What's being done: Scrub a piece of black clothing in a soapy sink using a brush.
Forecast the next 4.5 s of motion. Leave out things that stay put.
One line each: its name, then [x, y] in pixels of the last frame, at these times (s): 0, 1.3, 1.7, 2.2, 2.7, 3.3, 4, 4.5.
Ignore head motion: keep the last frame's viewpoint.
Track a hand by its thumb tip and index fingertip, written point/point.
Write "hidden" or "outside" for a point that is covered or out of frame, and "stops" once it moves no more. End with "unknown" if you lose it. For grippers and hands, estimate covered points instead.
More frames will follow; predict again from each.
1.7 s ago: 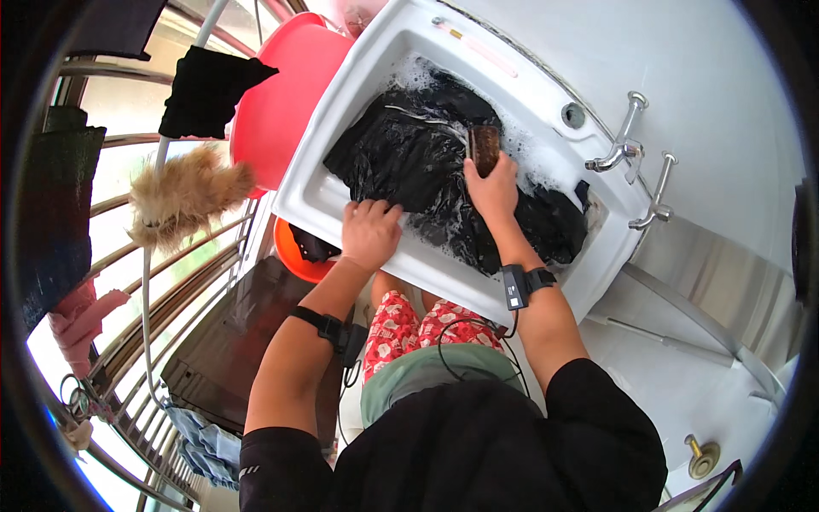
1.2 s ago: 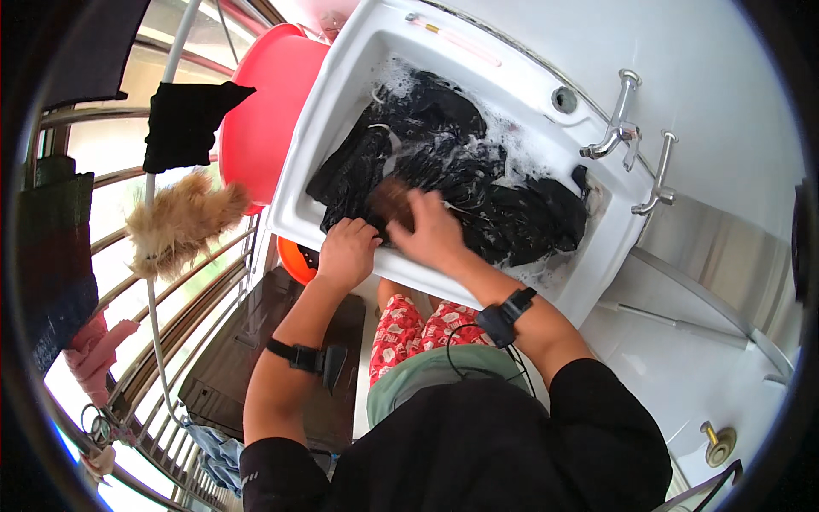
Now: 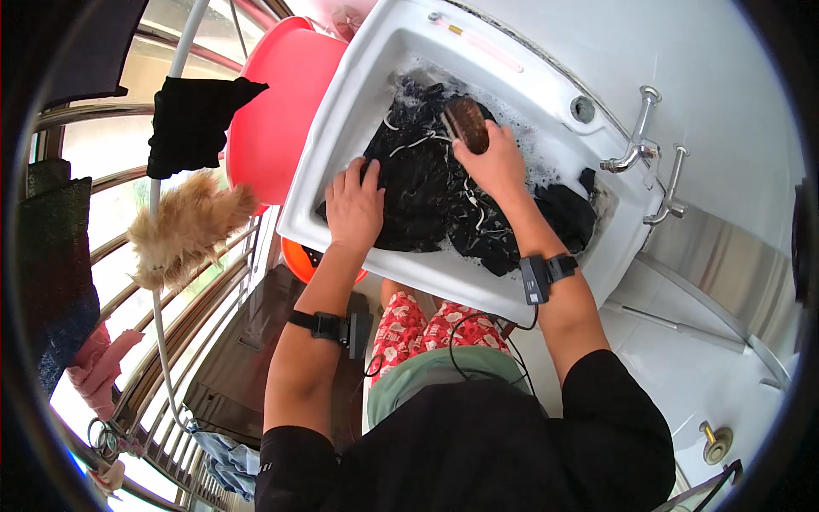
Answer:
brown wooden scrub brush: [466, 124] [430, 160] [453, 157] [482, 146] [506, 161] [502, 166] [501, 160] [444, 143]
left hand: [382, 189]/[376, 167] [413, 171]/[403, 165] [405, 196]/[402, 184] [373, 166]/[366, 158] [401, 147]/[398, 120] [407, 197]/[414, 188] [394, 214]/[383, 182] [391, 128]/[377, 129]
right hand: [459, 143]/[489, 124] [430, 182]/[442, 148] [450, 179]/[471, 143] [473, 162]/[504, 138] [500, 176]/[526, 152] [493, 182]/[517, 158] [491, 177]/[519, 151] [431, 159]/[466, 140]

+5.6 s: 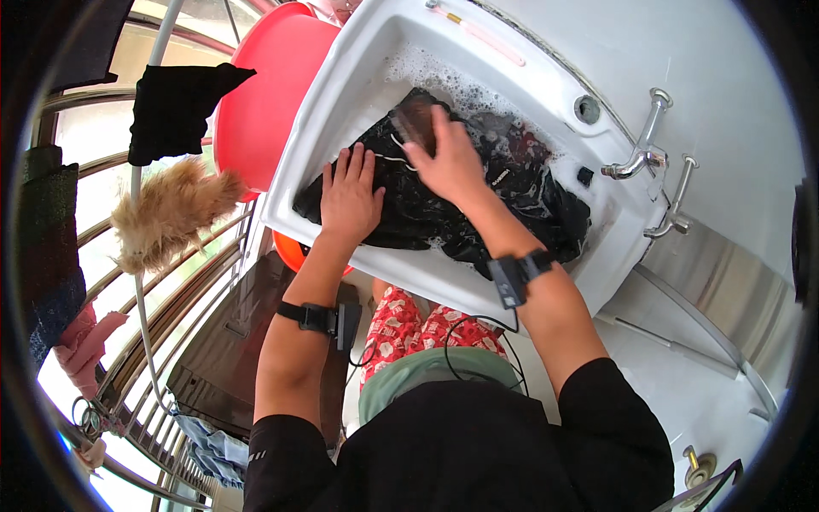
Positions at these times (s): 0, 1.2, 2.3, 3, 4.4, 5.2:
brown wooden scrub brush: [415, 128] [472, 103] [357, 183] [407, 111] [438, 106] [430, 95]
black drawstring shorts: [422, 198] [431, 181] [444, 171] [428, 189] [426, 184] [428, 182]
left hand: [375, 189]/[366, 152] [376, 218]/[373, 201] [379, 235]/[378, 220] stops
right hand: [409, 148]/[438, 108] [465, 117]/[488, 88] [365, 201]/[358, 169] [409, 133]/[412, 106] [439, 125]/[446, 102] [431, 113]/[436, 88]

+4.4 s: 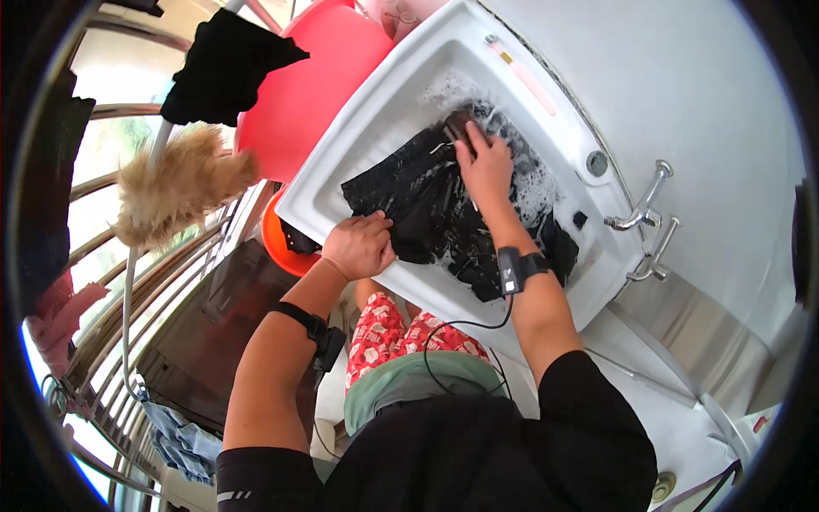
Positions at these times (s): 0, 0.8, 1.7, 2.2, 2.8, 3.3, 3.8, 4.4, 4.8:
brown wooden scrub brush: [461, 131] [456, 118] [440, 131] [492, 165] [443, 119] [442, 127] [462, 129] [473, 196] [494, 193]
black drawstring shorts: [438, 202] [440, 201] [457, 200] [444, 203] [439, 202] [439, 204] [436, 206] [455, 209] [468, 221]
left hand: [384, 244]/[384, 233] [385, 241]/[383, 231] [395, 222]/[397, 213] [400, 247]/[399, 217] [393, 242]/[398, 223] [389, 241]/[391, 228] [386, 240]/[389, 229] [430, 213]/[422, 206] [401, 178]/[410, 158]
right hand: [458, 148]/[468, 128] [452, 135]/[462, 113] [415, 150]/[466, 125] [471, 175]/[510, 153] [435, 137]/[450, 113] [434, 147]/[448, 123] [453, 147]/[477, 126] [461, 206]/[457, 194] [495, 221]/[505, 193]

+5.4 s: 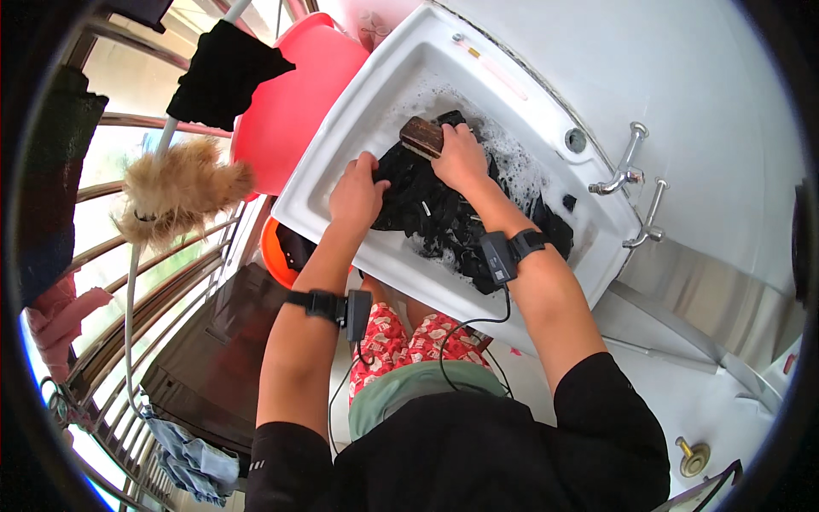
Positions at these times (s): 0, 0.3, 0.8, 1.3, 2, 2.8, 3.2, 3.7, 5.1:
brown wooden scrub brush: [424, 138] [437, 128] [472, 118] [398, 137] [411, 103] [474, 128] [521, 189] stops
black drawstring shorts: [433, 205] [425, 196] [425, 192] [404, 202] [420, 191] [433, 195] [432, 185] [448, 212] [409, 204]
left hand: [378, 188]/[372, 168] [357, 174]/[360, 167] [371, 210]/[372, 190] [370, 218]/[369, 197] [375, 217]/[374, 202] [377, 214]/[370, 205] [414, 226]/[416, 219] [422, 287]/[447, 270] [379, 211]/[368, 182]
right hand: [440, 157]/[447, 130] [453, 151]/[462, 127] [465, 138]/[490, 119] [409, 173]/[425, 133] [416, 133]/[423, 107] [471, 145]/[497, 124] [437, 180]/[450, 178] [436, 150]/[414, 129] [427, 174]/[449, 156]

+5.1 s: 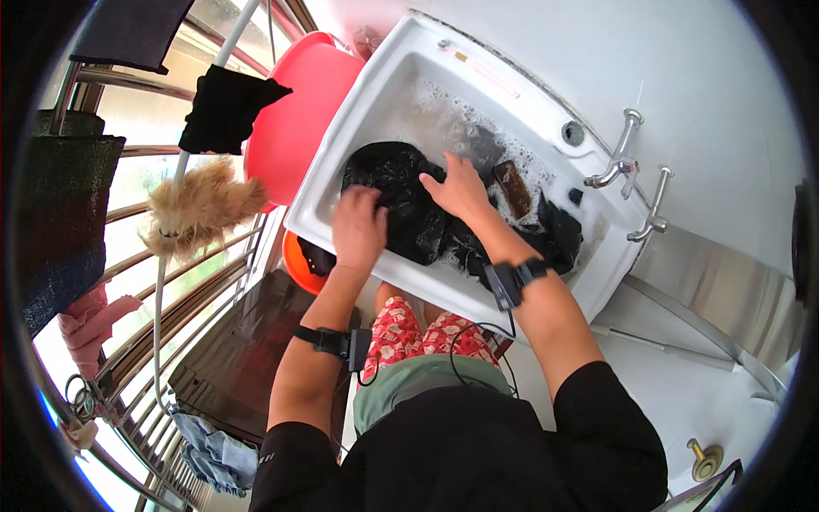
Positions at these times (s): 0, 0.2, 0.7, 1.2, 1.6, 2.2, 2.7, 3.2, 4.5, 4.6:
brown wooden scrub brush: [512, 188] [512, 188] [512, 188] [512, 188] [509, 189] [507, 190] [504, 183] [410, 131] [385, 143] [358, 187]
black drawstring shorts: [412, 207] [416, 200] [455, 195] [417, 199] [425, 199] [431, 195] [429, 193] [426, 198] [409, 199] [438, 186]
left hand: [383, 216]/[371, 190] [410, 249]/[403, 226] [416, 241]/[404, 235] [370, 219]/[365, 208] [359, 231]/[358, 219] [376, 234]/[377, 215] stops
right hand: [427, 177]/[449, 158] [447, 158]/[450, 154] [498, 134]/[510, 132] [417, 193]/[420, 183] [427, 143]/[438, 142] [493, 188]/[510, 160] [501, 205]/[522, 162] [420, 150]/[425, 119] [401, 167]/[406, 136] [386, 203]/[377, 174]

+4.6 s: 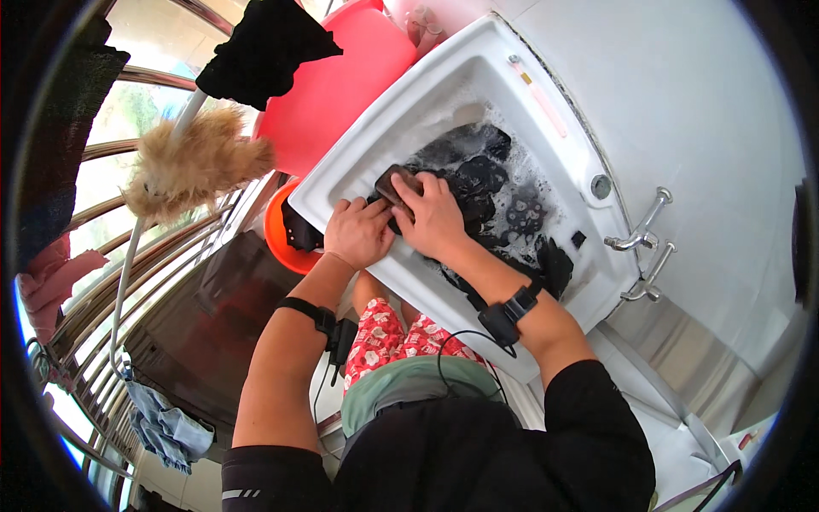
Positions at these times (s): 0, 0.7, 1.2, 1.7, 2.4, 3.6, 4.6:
brown wooden scrub brush: [398, 188] [473, 130] [442, 144] [459, 161] [507, 119] [521, 172] [444, 152]
black drawstring shorts: [461, 198] [454, 207] [463, 232] [475, 235] [475, 211] [463, 206] [439, 214]
left hand: [385, 228]/[388, 209] [386, 223]/[387, 213] [459, 192]/[452, 187] [461, 209]/[456, 196] [429, 237]/[433, 225] [404, 209]/[410, 176] [388, 237]/[391, 220]
right hand: [403, 202]/[402, 169] [466, 145]/[481, 121] [442, 166]/[450, 134] [458, 181]/[463, 147] [489, 138]/[520, 120] [507, 174]/[537, 168] [434, 165]/[455, 139]

